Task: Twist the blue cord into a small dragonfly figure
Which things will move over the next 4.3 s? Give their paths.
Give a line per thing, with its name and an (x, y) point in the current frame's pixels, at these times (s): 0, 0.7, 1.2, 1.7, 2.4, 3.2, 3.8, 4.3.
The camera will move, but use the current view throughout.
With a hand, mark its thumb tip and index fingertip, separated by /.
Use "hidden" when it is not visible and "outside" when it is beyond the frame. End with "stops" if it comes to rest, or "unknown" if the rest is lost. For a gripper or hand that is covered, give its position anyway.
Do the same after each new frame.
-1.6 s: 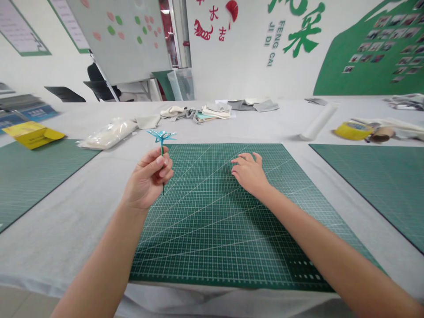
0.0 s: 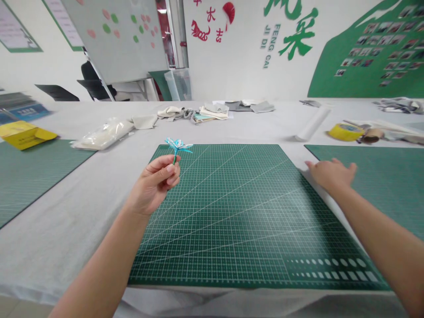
blue cord figure with green stem: (177, 148) (189, 153) (197, 157) (199, 162) (205, 174) (219, 199) (198, 163) (191, 160)
left hand: (175, 168)/(176, 161) (184, 170)/(185, 163) (193, 172)/(194, 167) (194, 176)/(197, 169) (200, 187)/(205, 188) (203, 201)/(211, 204) (190, 174)/(192, 173) (185, 172)/(187, 171)
right hand: (307, 162)/(310, 170) (230, 157)/(229, 154) (203, 174)/(203, 163) (206, 182)/(202, 186) (210, 178)/(208, 181) (214, 173)/(214, 176) (211, 182)/(212, 186) (204, 191)/(206, 199)

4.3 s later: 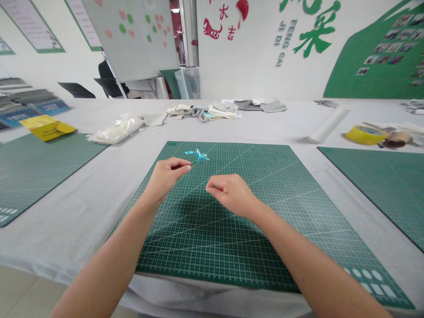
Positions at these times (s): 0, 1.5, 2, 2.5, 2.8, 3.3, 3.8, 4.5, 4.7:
blue cord figure with green stem: (198, 156) (221, 200) (211, 170) (200, 159) (205, 166) (210, 183) (221, 198) (209, 163) (202, 157)
left hand: (192, 168)/(193, 167) (207, 200)/(212, 204) (198, 177)/(201, 177) (193, 169)/(194, 167) (195, 174)/(198, 174) (205, 189)/(209, 192) (208, 199)/(213, 203) (198, 173)/(201, 172) (196, 169)/(195, 167)
right hand: (209, 187)/(211, 195) (217, 174)/(216, 179) (215, 177)/(216, 181) (208, 186)/(207, 193) (209, 185)/(208, 192) (215, 178)/(212, 186) (216, 174)/(216, 178) (214, 178)/(216, 182) (212, 182)/(213, 188)

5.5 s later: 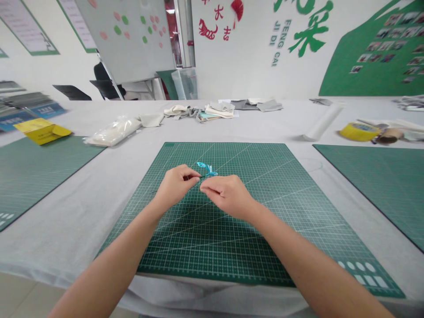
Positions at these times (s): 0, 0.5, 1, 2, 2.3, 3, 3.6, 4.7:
blue cord figure with green stem: (207, 171) (223, 195) (221, 186) (208, 170) (221, 191) (216, 178) (203, 162) (223, 194)
left hand: (197, 178)/(200, 179) (207, 194)/(212, 197) (207, 190)/(211, 193) (199, 180)/(202, 181) (206, 191)/(211, 194) (203, 184)/(206, 186) (196, 172)/(197, 172) (208, 195)/(213, 200)
right hand: (205, 189)/(206, 198) (213, 175)/(212, 181) (215, 173)/(216, 178) (206, 187)/(206, 193) (213, 177)/(212, 184) (215, 176)/(214, 180) (206, 189)/(208, 197) (214, 174)/(214, 178)

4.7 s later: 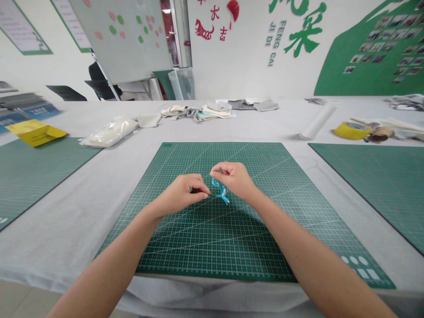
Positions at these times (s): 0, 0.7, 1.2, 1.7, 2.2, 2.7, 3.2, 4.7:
blue cord figure with green stem: (221, 193) (205, 163) (203, 165) (215, 187) (220, 190) (211, 169) (204, 163) (216, 175)
left hand: (206, 194)/(211, 199) (196, 172)/(197, 173) (195, 174)/(196, 174) (203, 188)/(207, 191) (206, 192)/(211, 197) (200, 178)/(201, 180) (195, 172)/(196, 173) (203, 181)/(205, 183)
right hand: (212, 173)/(212, 178) (208, 182)/(210, 186) (202, 191)/(203, 200) (213, 174)/(210, 180) (212, 173)/(213, 176) (209, 181)/(212, 183) (203, 191)/(204, 198) (211, 179)/(214, 182)

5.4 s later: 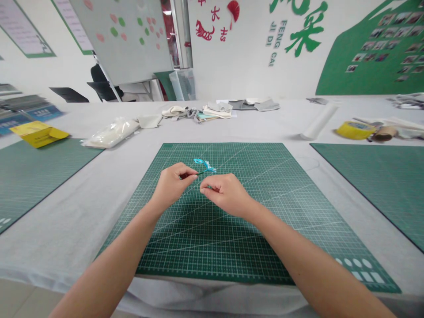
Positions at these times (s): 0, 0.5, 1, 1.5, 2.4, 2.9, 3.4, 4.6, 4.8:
blue cord figure with green stem: (207, 168) (221, 194) (221, 188) (207, 163) (218, 188) (221, 191) (206, 161) (210, 166) (210, 166)
left hand: (196, 176)/(198, 176) (205, 192)/(209, 197) (207, 192)/(209, 195) (197, 174)/(198, 173) (204, 189)/(208, 193) (208, 194)/(212, 197) (199, 174)/(199, 172) (205, 178)/(204, 177) (207, 178)/(207, 177)
right hand: (205, 189)/(204, 196) (212, 176)/(210, 182) (214, 177)/(214, 179) (208, 186)/(209, 190) (211, 178)/(212, 183) (213, 177)/(214, 179) (208, 184)/(210, 185) (205, 174)/(206, 174) (207, 173)/(208, 174)

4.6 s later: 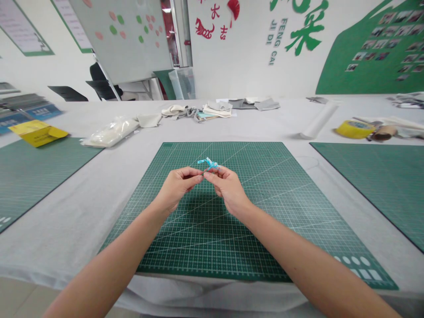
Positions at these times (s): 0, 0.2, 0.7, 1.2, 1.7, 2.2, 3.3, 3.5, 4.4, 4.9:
blue cord figure with green stem: (209, 165) (210, 165) (210, 164) (209, 163) (204, 167) (201, 171) (212, 161) stops
left hand: (205, 177)/(204, 177) (207, 177)/(207, 177) (207, 176)/(206, 175) (203, 175)/(206, 170) (195, 167)/(192, 170) (192, 165)/(190, 170) (203, 171)/(204, 182) (207, 176)/(208, 185) (208, 176)/(204, 181) (208, 176)/(205, 181)
right hand: (205, 173)/(206, 173) (207, 172)/(208, 173) (206, 173)/(209, 174) (207, 172)/(208, 174) (202, 178)/(205, 181) (198, 184)/(204, 185) (208, 172)/(212, 173) stops

